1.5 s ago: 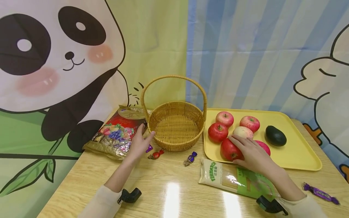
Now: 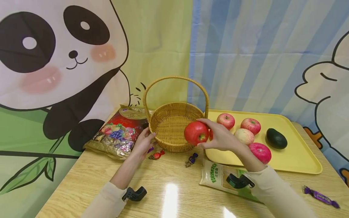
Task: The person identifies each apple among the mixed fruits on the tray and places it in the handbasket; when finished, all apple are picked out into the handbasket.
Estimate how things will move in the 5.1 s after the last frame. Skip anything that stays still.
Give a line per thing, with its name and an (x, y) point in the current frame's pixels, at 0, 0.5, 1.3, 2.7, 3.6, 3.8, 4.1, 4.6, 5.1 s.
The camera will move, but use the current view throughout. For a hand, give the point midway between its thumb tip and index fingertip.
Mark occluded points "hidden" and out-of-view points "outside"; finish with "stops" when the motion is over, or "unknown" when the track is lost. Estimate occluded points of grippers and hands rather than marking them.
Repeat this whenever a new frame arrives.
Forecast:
red apple: (196, 133) (172, 132) (167, 132) stops
red apple: (219, 134) (219, 134) (219, 134) (219, 133) (218, 134) (219, 131) (209, 126) (185, 130) (182, 134)
right hand: (196, 133) (171, 130) (168, 130) (220, 132) (219, 132) (220, 130) (210, 125) (184, 129) (181, 133)

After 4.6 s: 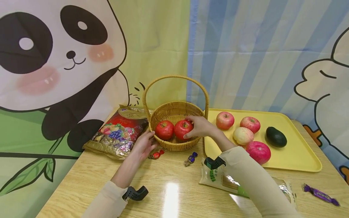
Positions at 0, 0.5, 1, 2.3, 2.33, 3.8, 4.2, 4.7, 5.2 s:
small pale pink apple: (225, 121) (225, 121) (225, 121) (224, 120) (224, 120) (207, 120) (186, 116) (177, 113) (171, 114)
right hand: (183, 128) (181, 133) (188, 127) (223, 118) (223, 118) (205, 118) (185, 114) (175, 112) (169, 113)

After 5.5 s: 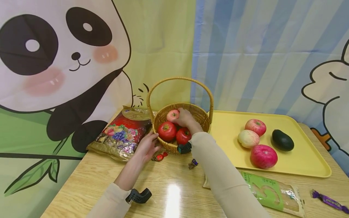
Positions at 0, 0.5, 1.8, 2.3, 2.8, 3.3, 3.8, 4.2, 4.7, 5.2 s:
pink streaked apple: (256, 128) (256, 128) (256, 128) (257, 127) (257, 127) (259, 123) (232, 119) (200, 124) (188, 114) (188, 117)
right hand: (173, 115) (174, 116) (260, 123) (257, 126) (257, 126) (258, 122) (233, 117) (201, 121) (187, 113) (187, 114)

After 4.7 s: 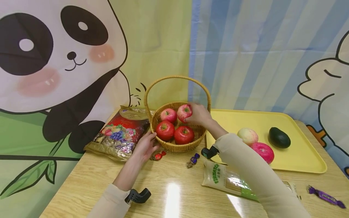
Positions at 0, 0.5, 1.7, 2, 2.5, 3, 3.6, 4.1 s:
large magenta apple: (262, 153) (262, 153) (262, 153) (262, 153) (262, 153) (259, 153) (253, 145) (206, 126)
right hand: (184, 112) (185, 113) (196, 123) (233, 132) (267, 150) (263, 152) (255, 145) (207, 126)

